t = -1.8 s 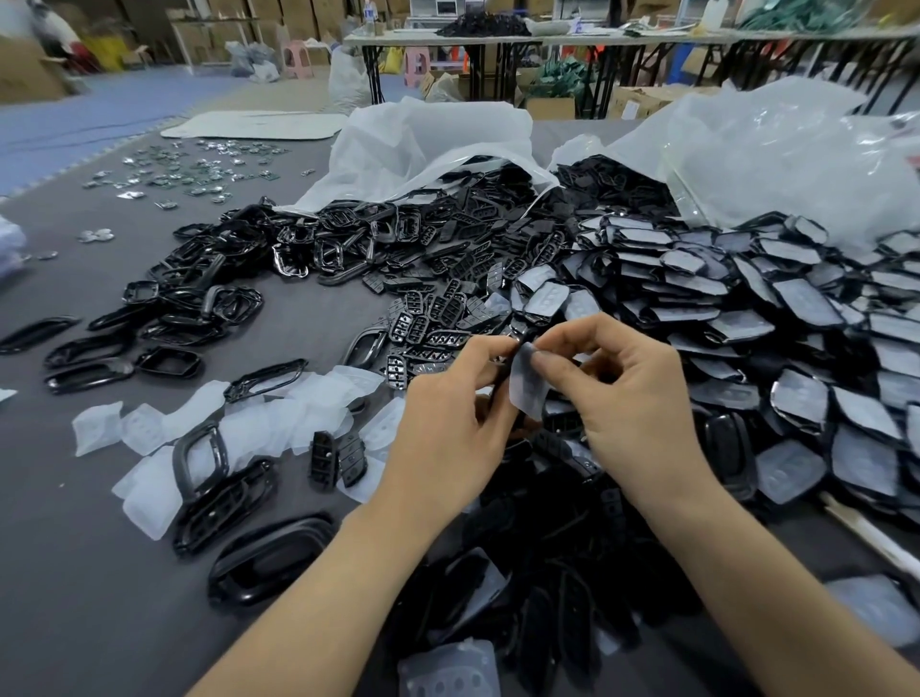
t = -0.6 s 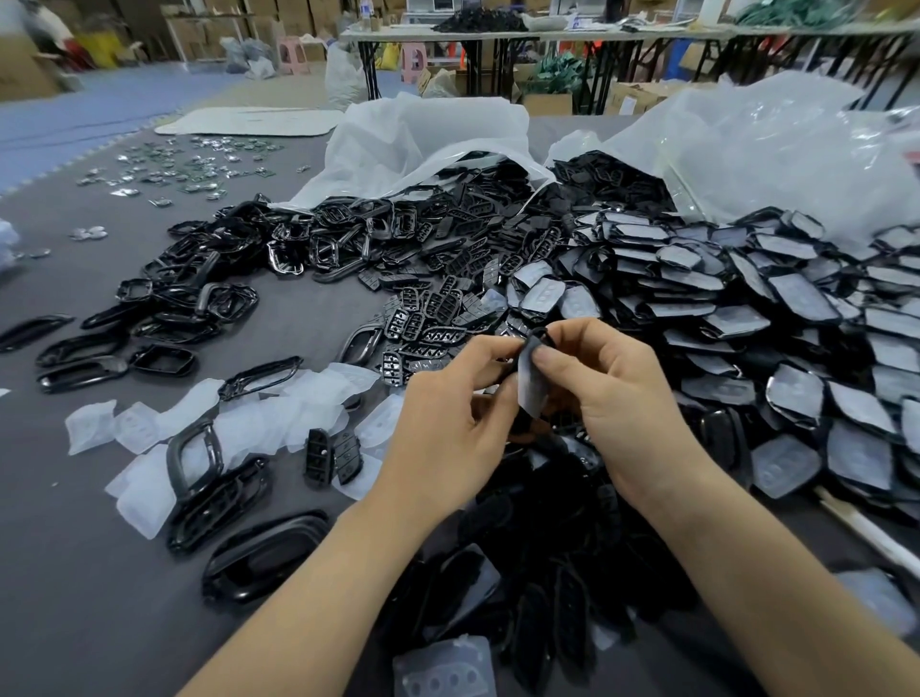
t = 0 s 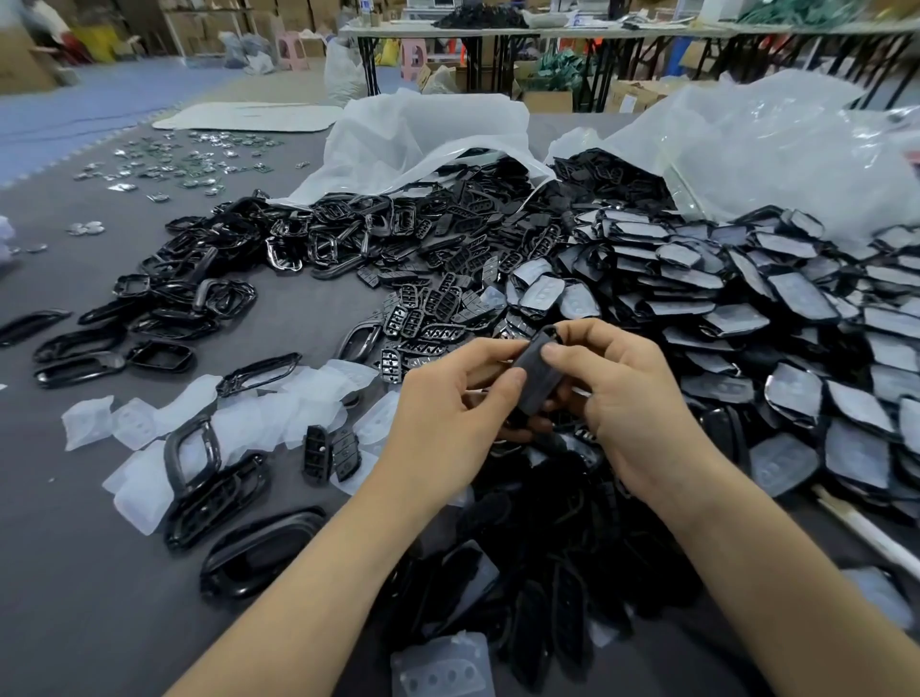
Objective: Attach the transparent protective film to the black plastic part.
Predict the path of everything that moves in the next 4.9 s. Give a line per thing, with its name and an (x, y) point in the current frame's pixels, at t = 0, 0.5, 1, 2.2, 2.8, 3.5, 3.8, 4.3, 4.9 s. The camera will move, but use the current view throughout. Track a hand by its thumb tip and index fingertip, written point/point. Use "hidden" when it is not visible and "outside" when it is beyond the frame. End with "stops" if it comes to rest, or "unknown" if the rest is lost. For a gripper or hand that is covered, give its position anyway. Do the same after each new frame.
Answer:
black plastic key fob shell: (533, 375) (511, 368) (520, 364) (522, 364) (520, 357) (532, 377) (516, 361) (519, 358) (527, 352)
transparent protective film: (536, 378) (511, 368) (524, 364) (525, 364) (521, 357) (547, 362) (542, 357) (532, 350) (520, 341)
left hand: (517, 375)/(540, 350) (485, 343)/(496, 358) (500, 352)/(513, 348) (507, 367)/(519, 339) (495, 363)/(512, 335) (529, 376)/(551, 357) (510, 365)/(528, 345) (500, 349)/(511, 356) (499, 340)/(521, 333)
right hand: (537, 348)/(540, 347) (528, 359)/(531, 351) (540, 351)/(539, 346) (544, 344)/(540, 335) (531, 366)/(531, 333) (546, 372)/(536, 353) (550, 353)/(531, 349) (552, 348)/(534, 343) (529, 371)/(537, 355)

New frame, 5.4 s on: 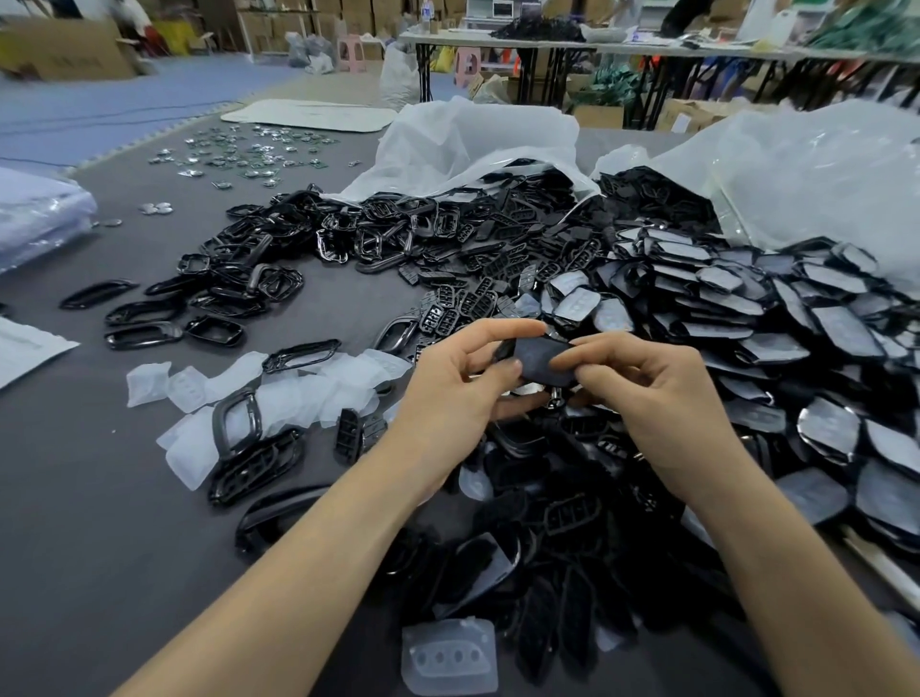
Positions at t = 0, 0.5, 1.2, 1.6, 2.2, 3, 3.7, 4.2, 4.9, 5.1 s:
black plastic key fob shell: (538, 361) (544, 360) (549, 360) (548, 367) (548, 363) (548, 373) (551, 377) (551, 371) (570, 385) (584, 389)
transparent protective film: (542, 359) (547, 360) (552, 360) (553, 367) (552, 363) (559, 372) (558, 375) (554, 357) (568, 358) (549, 360)
left hand: (517, 363)/(550, 333) (498, 356)/(551, 331) (496, 356)/(549, 331) (528, 367)/(552, 340) (524, 364)/(549, 349) (541, 371)/(557, 357) (561, 390)/(558, 366) (549, 369)/(552, 370) (546, 354)/(562, 363) (529, 357)/(544, 362)
right hand: (571, 370)/(554, 367) (577, 365)/(559, 358) (578, 363)/(561, 340) (573, 368)/(559, 346) (575, 372)/(557, 344) (573, 369)/(570, 361) (582, 379)/(569, 362) (580, 362)/(571, 358) (567, 385)/(578, 368) (574, 387)/(583, 373)

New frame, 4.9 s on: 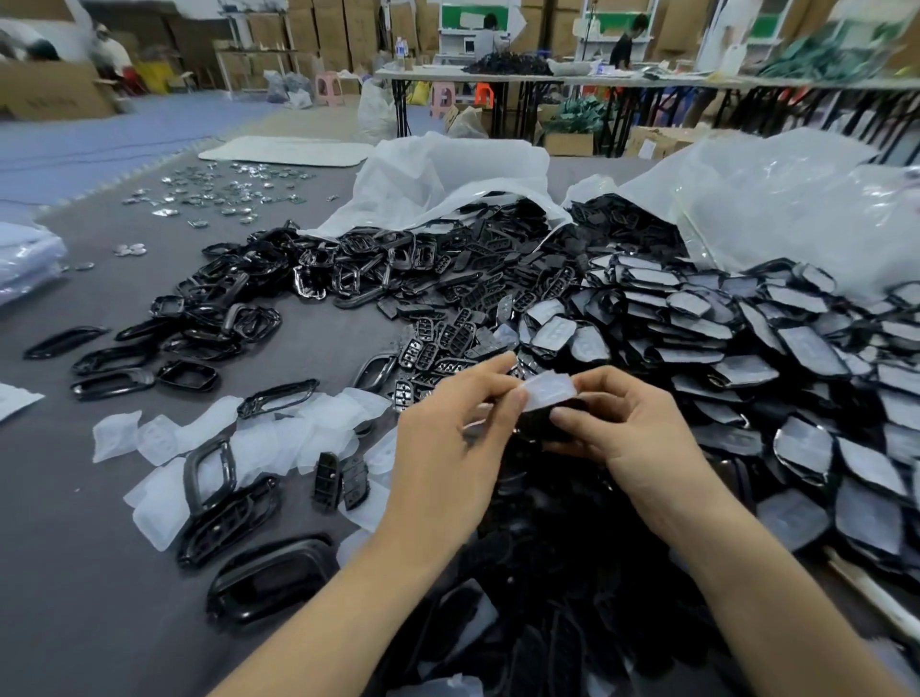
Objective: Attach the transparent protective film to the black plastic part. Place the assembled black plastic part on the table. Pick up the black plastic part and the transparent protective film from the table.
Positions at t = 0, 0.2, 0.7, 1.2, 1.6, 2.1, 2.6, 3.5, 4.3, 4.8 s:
black plastic key fob shell: (549, 417) (565, 418) (542, 420) (536, 420) (540, 416) (525, 432) (519, 433) (523, 414) (492, 408) (478, 405)
transparent protective film: (546, 389) (526, 394) hidden hidden hidden hidden hidden hidden hidden hidden
transparent protective film: hidden hidden hidden hidden hidden hidden (512, 408) (521, 401) (561, 393) (576, 387)
left hand: (523, 387)/(540, 396) (506, 392)/(521, 396) (386, 208)/(342, 166) (261, 347)/(286, 346) (365, 388)/(360, 362) (325, 373)/(367, 347) (495, 387)/(514, 316) (524, 411)/(529, 394) (488, 411)/(511, 383) (469, 407)/(504, 378)
right hand: (548, 415)/(557, 398) (555, 416)/(562, 402) (548, 424)/(548, 411) (546, 421)/(548, 410) (552, 415)/(553, 402) (539, 419)/(539, 422) (514, 392)/(510, 421) (549, 382)/(534, 398) (573, 365)/(582, 386) (556, 383)/(562, 378)

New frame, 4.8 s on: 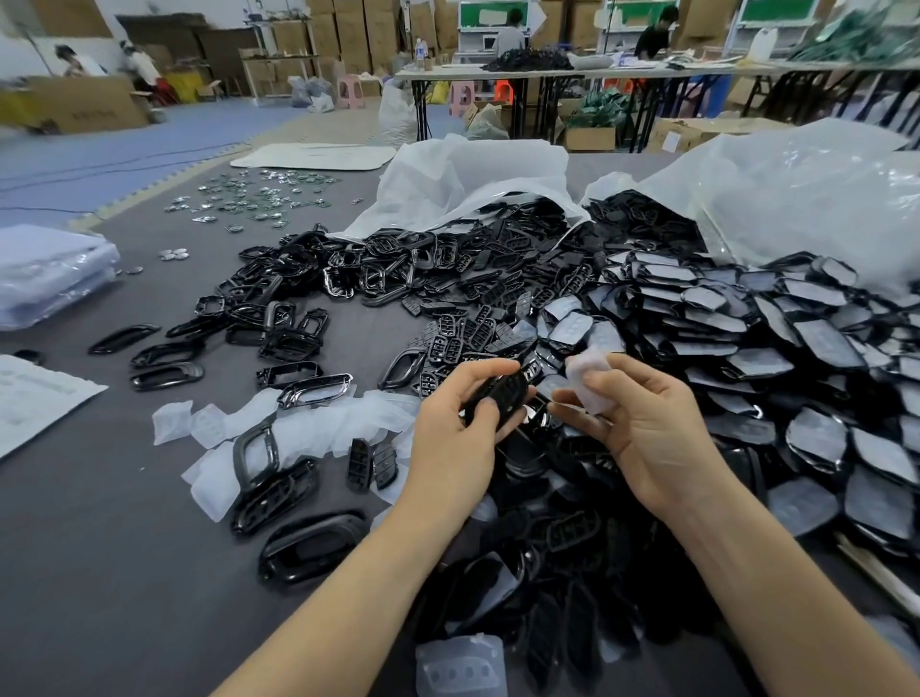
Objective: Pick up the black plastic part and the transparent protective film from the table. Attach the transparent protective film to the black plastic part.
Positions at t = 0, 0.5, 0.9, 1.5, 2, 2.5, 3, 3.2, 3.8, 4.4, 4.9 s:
black plastic key fob shell: (497, 397) (502, 394) (502, 398) (503, 399) (508, 404) (513, 393) (505, 378) (509, 382) (524, 392) (535, 395) (544, 398)
transparent protective film: (589, 379) (562, 380) (552, 378) (556, 366) (550, 374) (641, 338) (531, 441) (542, 412) (545, 403) (553, 407) (553, 406)
left hand: (488, 399)/(521, 371) (496, 396)/(509, 338) (496, 399)/(513, 341) (494, 400)/(515, 347) (498, 400)/(518, 347) (504, 399)/(520, 345) (498, 390)/(522, 336) (506, 393)/(528, 336) (531, 406)/(546, 343) (536, 408)/(558, 346) (538, 401)/(556, 353)
right hand: (571, 376)/(575, 371) (566, 374)/(567, 365) (571, 366)/(557, 366) (572, 368)/(574, 362) (566, 374)/(566, 361) (655, 327)/(637, 312) (543, 416)/(533, 410) (559, 389)/(546, 378) (550, 384)/(549, 372) (553, 391)/(561, 340) (553, 387)/(562, 358)

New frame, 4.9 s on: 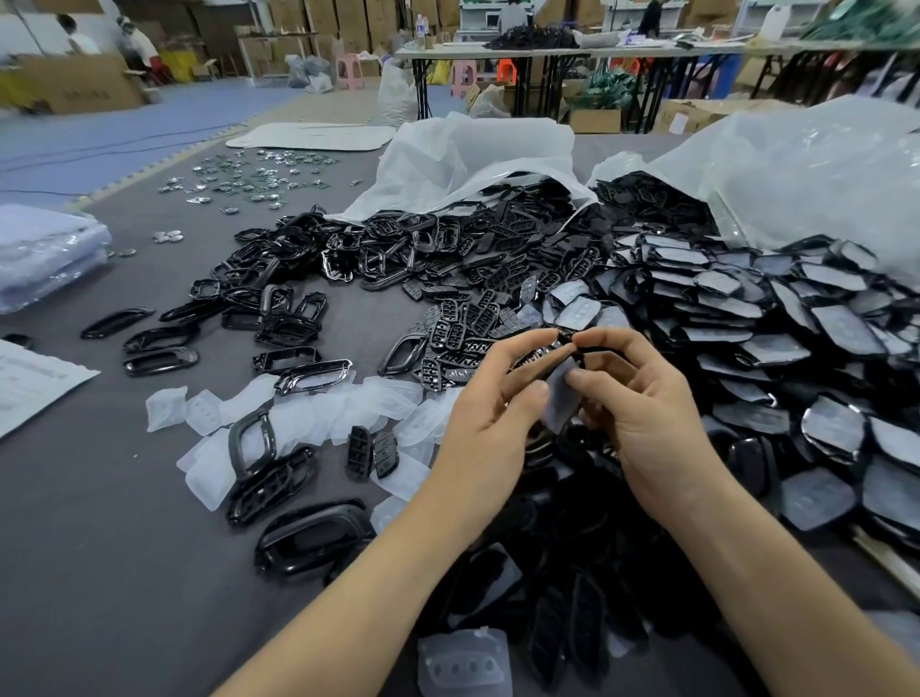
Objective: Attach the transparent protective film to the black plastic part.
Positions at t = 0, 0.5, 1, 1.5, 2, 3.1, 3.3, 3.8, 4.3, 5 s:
left hand: (547, 389)/(567, 338) (556, 391)/(565, 365) (560, 405)/(555, 383) (545, 392)/(553, 395) (552, 390)/(553, 390) (552, 390)/(555, 392) (553, 391)/(554, 395) (554, 394)/(558, 397) (545, 382)/(546, 382) (550, 393)/(559, 386)
right hand: (561, 374)/(572, 343) (581, 362)/(583, 342) (579, 374)/(572, 354) (580, 374)/(565, 353) (570, 375)/(557, 361) (567, 361)/(555, 362) (595, 331)/(552, 363) (604, 328)/(553, 369) (564, 379)/(547, 352) (571, 372)/(562, 381)

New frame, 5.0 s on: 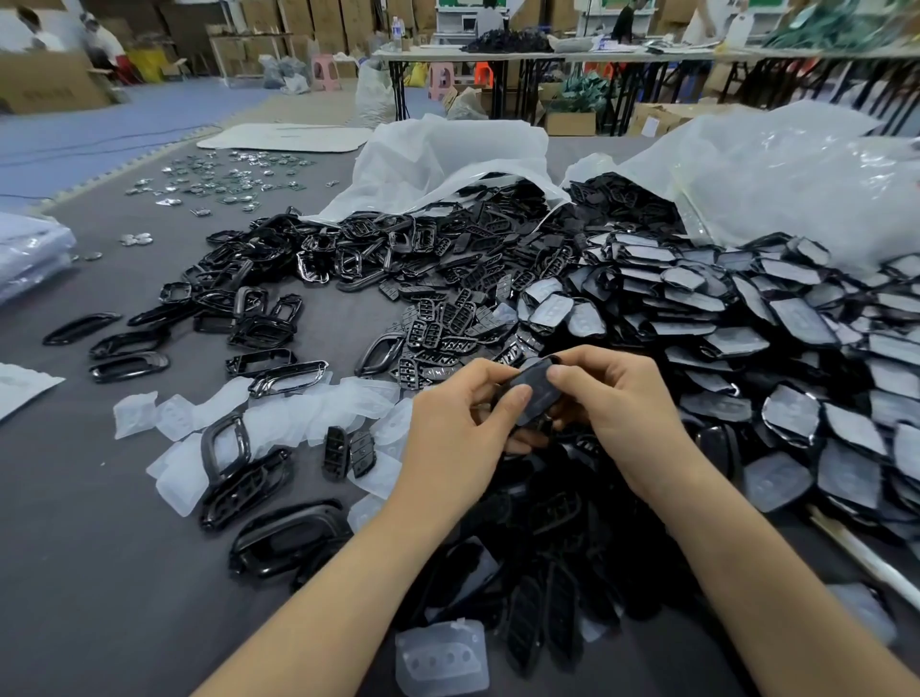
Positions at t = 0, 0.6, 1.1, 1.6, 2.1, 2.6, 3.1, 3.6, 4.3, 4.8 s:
black plastic key fob shell: (530, 391) (527, 406) (525, 372) (515, 373) (515, 376) (518, 366) (518, 375) (526, 376) (532, 385) (538, 377)
transparent protective film: (533, 391) (561, 385) (532, 357) hidden hidden hidden (520, 375) (526, 377) (534, 386) (537, 383)
left hand: (524, 388)/(532, 380) (544, 409)/(558, 381) (514, 372)/(529, 353) (493, 353)/(510, 363) (504, 366)/(516, 351) (477, 331)/(508, 351) (512, 377)/(516, 336) (507, 373)/(522, 367) (513, 382)/(520, 375) (506, 375)/(529, 373)
right hand: (544, 367)/(535, 376) (564, 373)/(555, 364) (549, 350)/(541, 368) (537, 368)/(537, 375) (535, 377)/(548, 384) (538, 379)/(543, 363) (542, 363)/(533, 337) (538, 370)/(537, 358) (538, 377)/(545, 369) (541, 370)/(544, 349)

